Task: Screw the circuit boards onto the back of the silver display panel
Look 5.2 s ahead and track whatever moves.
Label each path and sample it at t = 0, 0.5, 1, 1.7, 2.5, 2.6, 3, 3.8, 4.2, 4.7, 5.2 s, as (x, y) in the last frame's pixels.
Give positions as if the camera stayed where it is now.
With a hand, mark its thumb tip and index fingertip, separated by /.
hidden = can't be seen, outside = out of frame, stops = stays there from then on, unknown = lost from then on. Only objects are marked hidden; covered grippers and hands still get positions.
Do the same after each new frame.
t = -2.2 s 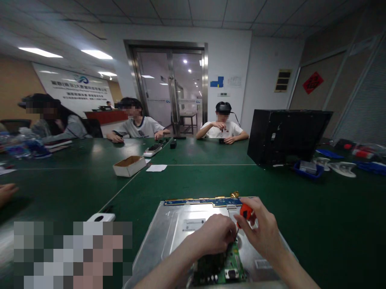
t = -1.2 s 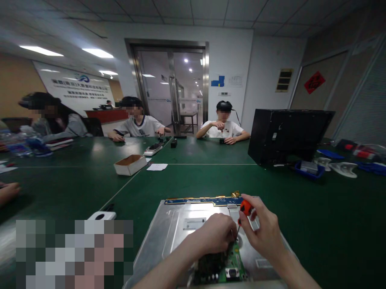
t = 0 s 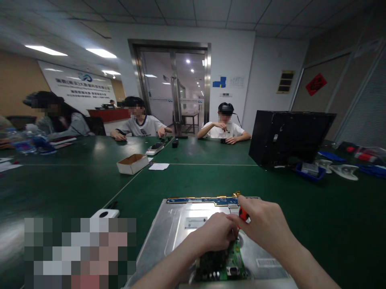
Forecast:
right hand: (230, 211)/(240, 211) (240, 212)/(239, 212) (244, 215)/(238, 210) (243, 214)/(239, 210) (241, 214)/(235, 208) (243, 217)/(234, 208) (236, 217)/(234, 209) (245, 219)/(235, 208) (234, 206)/(238, 206) (241, 217)/(235, 208) (240, 209)/(238, 205)

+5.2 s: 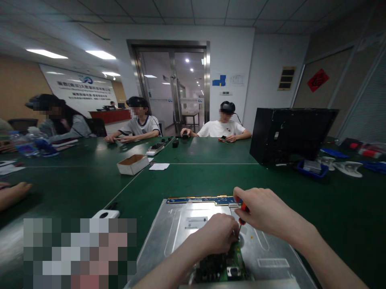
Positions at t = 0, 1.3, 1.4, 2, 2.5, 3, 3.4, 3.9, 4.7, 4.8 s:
right hand: (240, 209)/(238, 205) (232, 201)/(241, 204) (234, 202)/(239, 204) (233, 207)/(237, 205) (233, 209)/(236, 204) (241, 211)/(236, 205) (236, 206)/(238, 205) (233, 207)/(236, 204) (242, 215)/(236, 205) (234, 213)/(237, 205)

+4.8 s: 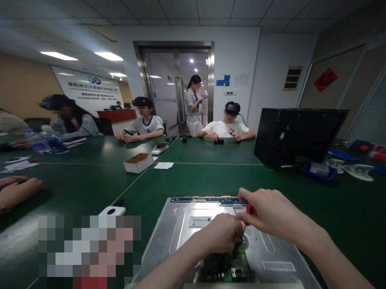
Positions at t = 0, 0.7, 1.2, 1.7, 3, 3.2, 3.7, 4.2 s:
right hand: (239, 213)/(242, 205) (240, 207)/(244, 206) (241, 209)/(245, 205) (242, 209)/(248, 208) (247, 215)/(243, 206) (240, 209)/(244, 205) stops

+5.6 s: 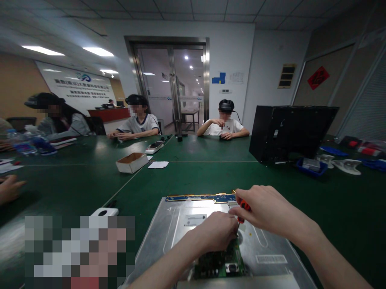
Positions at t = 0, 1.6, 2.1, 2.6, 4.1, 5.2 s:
right hand: (233, 209)/(241, 208) (237, 208)/(239, 206) (236, 208)/(238, 204) (242, 212)/(238, 205) (236, 208)/(237, 206) (235, 206)/(236, 203)

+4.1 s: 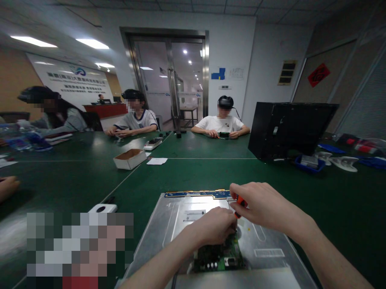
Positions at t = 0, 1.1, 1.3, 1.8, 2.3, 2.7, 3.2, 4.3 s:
right hand: (235, 204)/(236, 202) (234, 202)/(235, 199) (235, 201)/(234, 199) (237, 204)/(236, 200) (238, 206)/(237, 201) (237, 208)/(236, 202) (242, 207)/(238, 203) (241, 207)/(237, 203)

